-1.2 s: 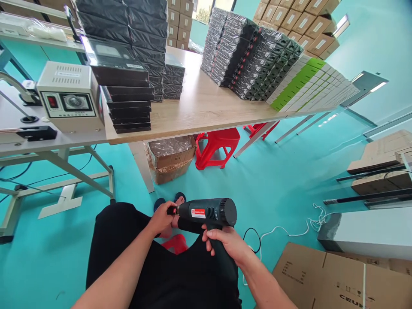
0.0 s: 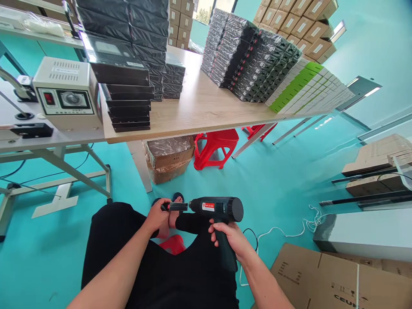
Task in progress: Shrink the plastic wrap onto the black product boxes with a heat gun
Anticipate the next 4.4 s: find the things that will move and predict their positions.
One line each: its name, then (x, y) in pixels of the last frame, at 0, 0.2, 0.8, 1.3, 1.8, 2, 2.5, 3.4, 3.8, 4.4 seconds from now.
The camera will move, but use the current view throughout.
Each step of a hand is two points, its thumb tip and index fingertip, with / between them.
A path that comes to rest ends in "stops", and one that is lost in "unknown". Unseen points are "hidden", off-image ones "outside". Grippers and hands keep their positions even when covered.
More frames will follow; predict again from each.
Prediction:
black heat gun: (219, 213) (212, 216) (210, 214) (212, 242) (207, 199) (197, 234) (219, 205) (203, 233) (215, 215) (216, 221)
black product box in plastic wrap: (176, 207) (170, 207) (166, 217) (163, 212) (158, 217) (156, 215) (164, 217) (161, 215) (160, 203) (160, 203)
left hand: (169, 211)/(173, 203) (169, 212)/(173, 203) (159, 208)/(163, 203) (154, 201)/(160, 199) (155, 196)/(164, 198) (150, 196)/(157, 194) (159, 199)/(167, 200) (155, 196)/(165, 199) (148, 199)/(155, 197) (149, 198)/(154, 196)
right hand: (215, 226)/(211, 224) (213, 227)/(208, 224) (210, 232)/(203, 227) (218, 265)/(208, 258) (206, 213)/(199, 211) (208, 257)/(199, 251) (220, 219)/(212, 216) (215, 249)/(207, 245) (213, 230)/(206, 227) (217, 235)/(209, 230)

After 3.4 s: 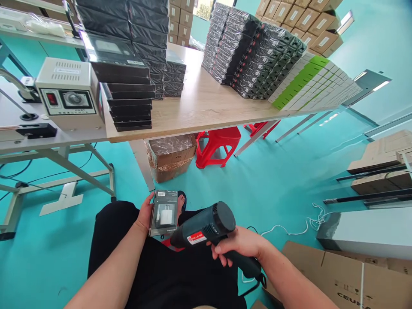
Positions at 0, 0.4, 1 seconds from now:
black heat gun: (206, 231) (218, 214) (219, 220)
black product box in plastic wrap: (164, 213) (163, 201) (163, 201)
left hand: (158, 194)/(169, 197) (151, 197)/(158, 195) (153, 197)/(157, 194)
right hand: (218, 247)/(210, 243) (216, 228)/(209, 225) (220, 233)/(212, 228)

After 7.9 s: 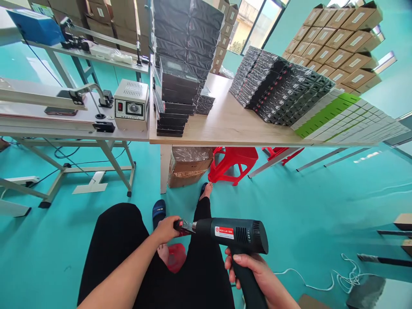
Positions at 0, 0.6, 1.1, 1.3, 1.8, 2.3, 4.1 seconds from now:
black heat gun: (234, 237) (240, 231) (225, 233) (229, 231) (246, 250) (241, 246) (216, 212)
black product box in plastic wrap: (185, 219) (184, 218) (180, 223) (181, 218) (163, 213) (163, 215) hidden
right hand: (233, 252)/(226, 251) (240, 246)/(233, 245) (226, 251)/(219, 248) (229, 246)/(221, 244) (252, 273)/(238, 270) (246, 268)/(231, 265) (216, 228)/(210, 226)

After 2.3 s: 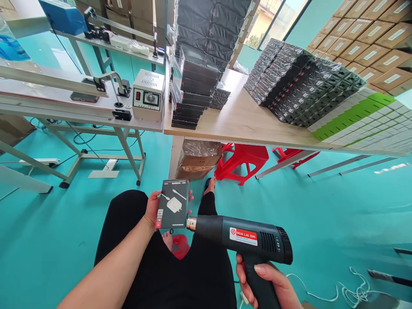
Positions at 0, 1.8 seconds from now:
black heat gun: (250, 242) (226, 206)
right hand: (254, 264)/(238, 259) (225, 222)/(218, 219)

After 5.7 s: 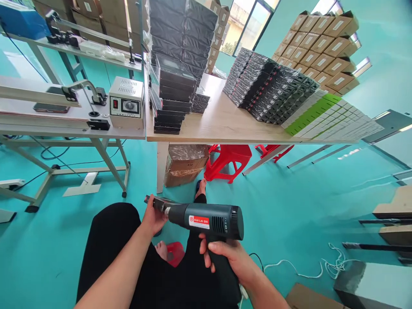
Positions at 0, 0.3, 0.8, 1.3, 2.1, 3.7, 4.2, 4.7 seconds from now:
black heat gun: (209, 223) (209, 225) (211, 215) (214, 217) (220, 213) (215, 212) (228, 217) (225, 229)
right hand: (214, 243)/(205, 237) (213, 242)/(205, 236) (209, 236)/(202, 230) (214, 234)/(207, 229) (218, 226)/(211, 223) (214, 225)/(207, 222) (227, 231)/(219, 228) (226, 248)/(217, 243)

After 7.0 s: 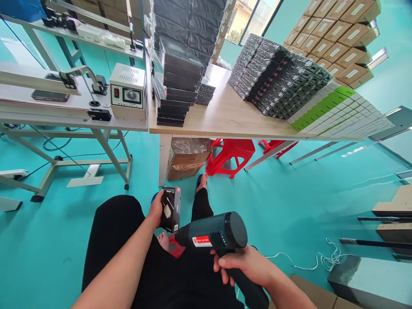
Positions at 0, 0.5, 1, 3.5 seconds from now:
black heat gun: (212, 238) (218, 234) (215, 247) (225, 201)
left hand: (165, 191)/(171, 196) (157, 191)/(164, 194) (155, 191)/(165, 194) (168, 193)/(175, 197)
right hand: (221, 261)/(213, 254) (224, 255)/(214, 249) (223, 274)/(210, 265) (221, 212)/(215, 210)

